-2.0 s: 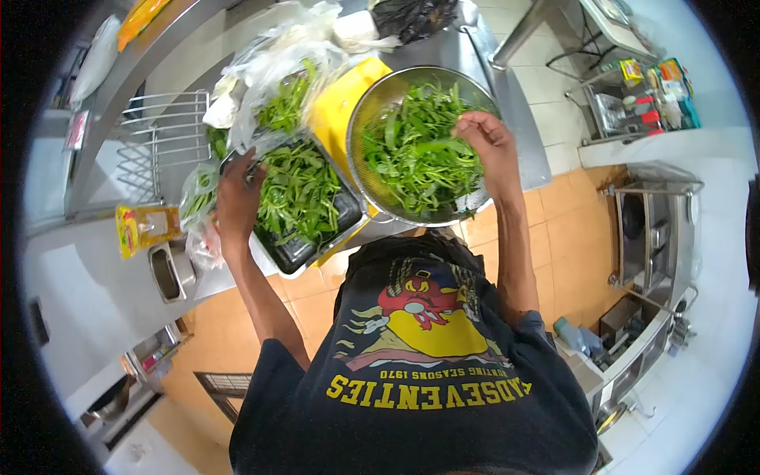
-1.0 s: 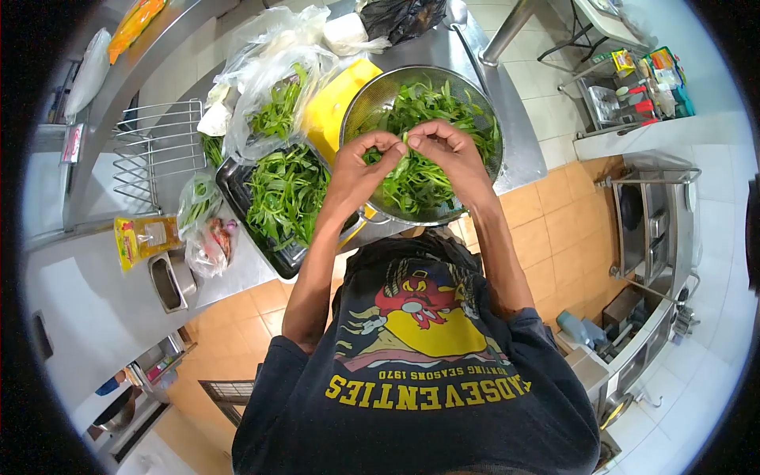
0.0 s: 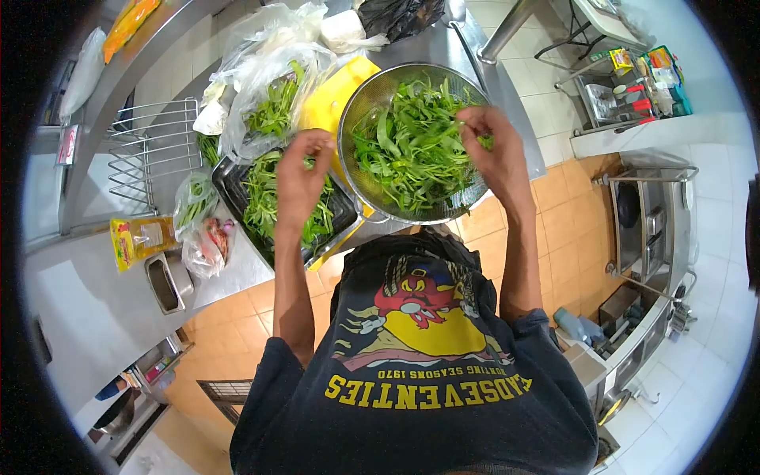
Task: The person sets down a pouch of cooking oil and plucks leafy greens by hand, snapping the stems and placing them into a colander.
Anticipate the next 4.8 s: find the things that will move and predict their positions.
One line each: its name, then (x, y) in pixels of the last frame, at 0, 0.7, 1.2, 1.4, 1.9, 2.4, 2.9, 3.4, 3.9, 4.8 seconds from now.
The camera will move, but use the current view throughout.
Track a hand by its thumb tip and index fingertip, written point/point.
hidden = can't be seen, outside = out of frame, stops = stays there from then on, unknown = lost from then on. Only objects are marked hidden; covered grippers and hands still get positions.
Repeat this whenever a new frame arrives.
leafy green sprig: hidden (414, 113) (407, 119) (414, 124) (420, 135) (424, 140) (369, 124) (269, 180) hidden hidden
leafy green sprig: hidden hidden hidden hidden hidden hidden hidden (446, 119) (444, 131) (432, 137)
left hand: (332, 145)/(328, 136) (421, 127)/(418, 120) (418, 129)/(414, 123) (420, 131)/(417, 127) (410, 135)/(407, 124) (418, 143)/(416, 139) (340, 130)/(350, 125) (265, 185)/(263, 174) (438, 142)/(433, 122) (417, 136)/(420, 133)
right hand: (465, 130)/(465, 119) (460, 115)/(464, 105) (454, 123)/(455, 118) (439, 138)/(442, 129) (436, 142)/(436, 137) (431, 145)/(432, 138) (463, 126)/(460, 118) (462, 123)/(461, 114) (451, 132)/(451, 125) (433, 144)/(431, 134)

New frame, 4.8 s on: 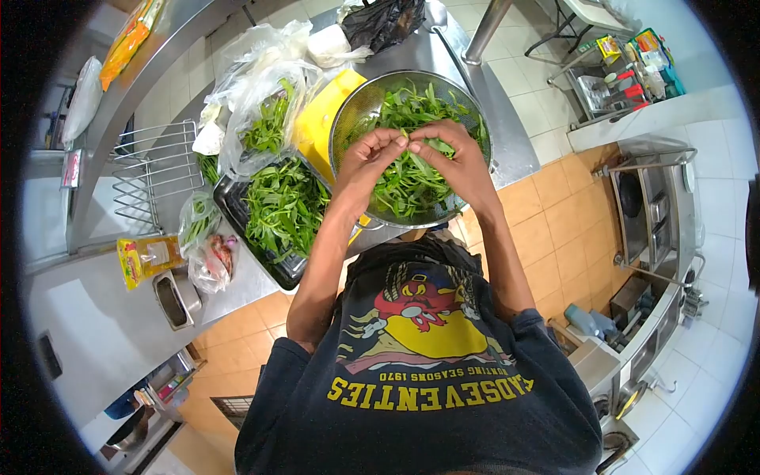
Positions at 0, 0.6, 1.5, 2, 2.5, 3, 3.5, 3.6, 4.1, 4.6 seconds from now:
leafy green sprig: (416, 141) (410, 142) (413, 141) (411, 143) (410, 144) (408, 149) (351, 136) (324, 154) (272, 178) hidden
left hand: (401, 142)/(405, 139) (403, 141)/(408, 139) (404, 143)/(407, 137) (402, 146)/(403, 140) (405, 151)/(399, 141) (400, 154)/(402, 149) (330, 154)/(331, 147) (302, 168)/(303, 161) (257, 201)/(255, 182) (402, 148)/(404, 131)
right hand: (417, 147)/(414, 139) (419, 145)/(417, 146) (418, 148)/(417, 141) (420, 149)/(421, 141) (422, 150)/(423, 142) (415, 153)/(416, 145) (459, 122)/(458, 115) (457, 123)/(456, 117) (416, 135)/(415, 132) (417, 143)/(415, 138)

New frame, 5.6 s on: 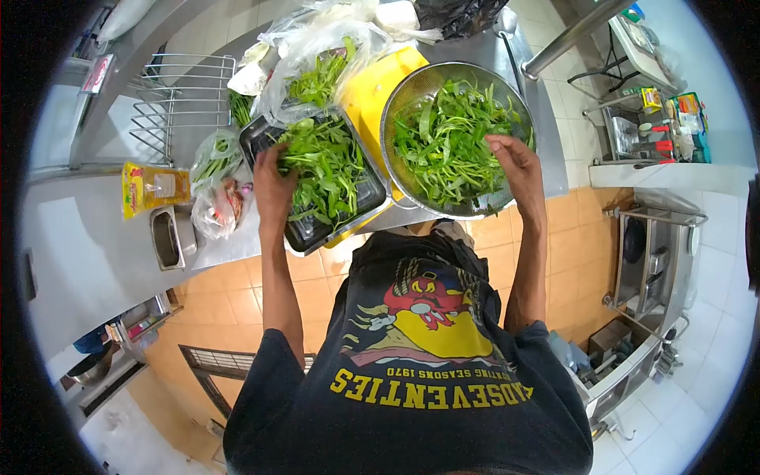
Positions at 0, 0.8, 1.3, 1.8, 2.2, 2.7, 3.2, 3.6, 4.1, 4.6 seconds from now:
pile of leafy greens: (454, 142) (454, 142) (454, 142) (462, 136) (470, 132) (476, 127) (475, 125) (492, 123) (500, 122) (525, 121)
left hand: (294, 169)/(285, 145) (343, 149)/(339, 140) (412, 127)/(409, 115) (435, 116)/(439, 92) (457, 122)/(451, 96) (455, 108)/(450, 99) (434, 95)/(424, 67) (463, 119)/(449, 102) (446, 100)/(443, 83) (450, 103)/(444, 88)
right hand: (495, 145)/(488, 141) (498, 145)/(498, 131) (504, 138)/(504, 126) (498, 127)/(502, 119) (490, 123)/(487, 122) (487, 131)/(490, 111) (500, 128)/(502, 126) (505, 122)/(502, 123) (505, 131)/(512, 112) (532, 121)/(526, 118)

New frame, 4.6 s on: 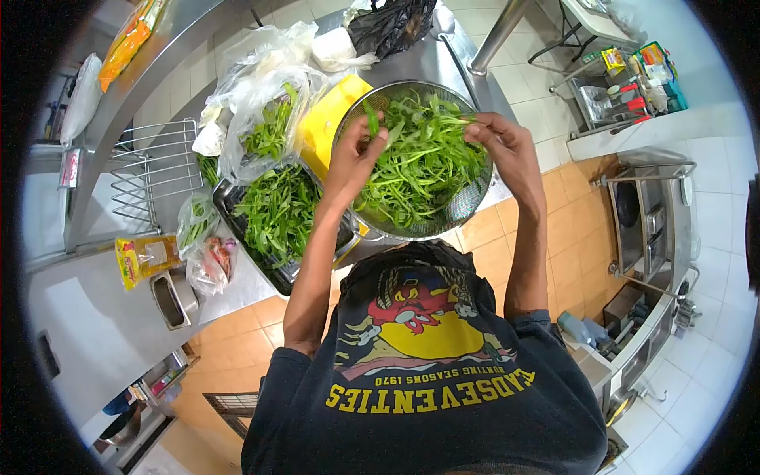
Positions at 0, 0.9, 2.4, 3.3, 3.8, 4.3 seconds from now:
long leafy green stem: (372, 120) (417, 97) (424, 115) (474, 116) (432, 115) (408, 132)
left hand: (386, 132)/(380, 116) (404, 120)/(397, 104) (418, 141)/(394, 99) (362, 164)/(363, 153) (421, 139)/(420, 123) (400, 137)/(397, 119)
right hand: (470, 130)/(465, 127) (456, 106)/(447, 95) (421, 117)/(424, 117) (498, 93)/(484, 104) (430, 118)/(431, 126) (422, 146)/(416, 135)

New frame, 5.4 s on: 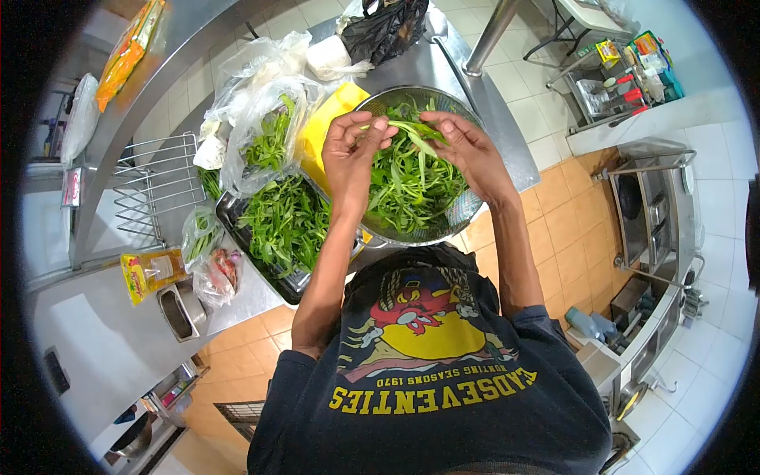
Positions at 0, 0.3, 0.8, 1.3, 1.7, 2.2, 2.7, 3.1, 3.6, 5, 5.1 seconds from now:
long leafy green stem: (410, 128) (412, 121) (405, 126) (409, 113) (422, 120) (419, 139) (415, 138) (416, 137) (420, 143) (424, 144) (426, 141)
left hand: (381, 122)/(369, 116) (374, 111)/(363, 107) (388, 125)/(373, 109) (384, 134)/(371, 112) (385, 144)/(379, 118) (404, 146)/(375, 108) (396, 145)/(385, 120) (391, 144)/(392, 126) (398, 142)/(391, 126) (396, 147)/(397, 135) (397, 146)/(400, 134)
right hand: (446, 124)/(425, 117) (455, 110)/(439, 104) (429, 138)/(428, 127) (462, 111)/(462, 104) (437, 133)/(428, 113) (425, 150)/(419, 138) (427, 149)/(425, 136) (429, 148)/(426, 139) (431, 153)/(427, 143) (442, 150)/(439, 140) (442, 149)/(440, 140)

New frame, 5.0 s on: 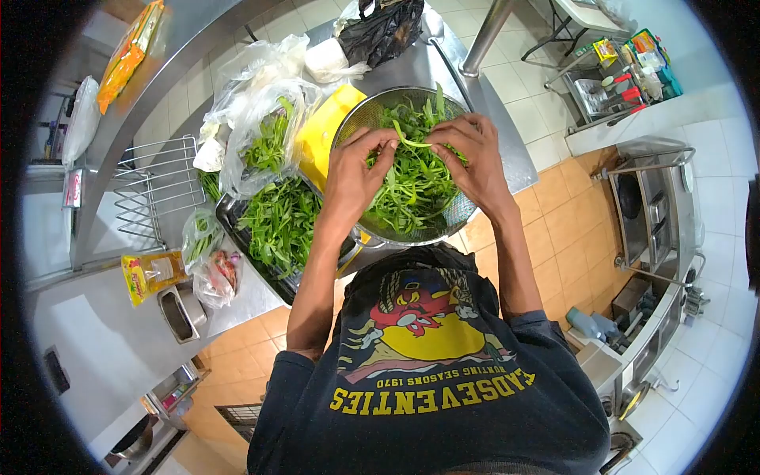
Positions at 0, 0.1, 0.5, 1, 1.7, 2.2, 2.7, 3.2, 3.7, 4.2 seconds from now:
long leafy green stem: (419, 144) (421, 140) (416, 140) (438, 127) (429, 131) (410, 130) (404, 136) (402, 135) (421, 128) (421, 110)
left hand: (391, 147)/(393, 135) (393, 146)/(396, 134) (404, 147)/(403, 146) (347, 129)/(345, 125) (246, 129)/(243, 131) (395, 142)/(400, 140) (391, 145)/(399, 147) (357, 155)/(357, 151) (246, 143)/(241, 140) (272, 136)/(273, 127)
right hand: (437, 150)/(434, 139) (438, 148)/(435, 139) (431, 149)/(427, 140) (453, 139)/(452, 129) (448, 140)/(447, 130) (423, 145)/(423, 136) (417, 145)/(418, 137) (424, 133)/(426, 127) (444, 130)/(445, 124) (441, 123)/(438, 114)

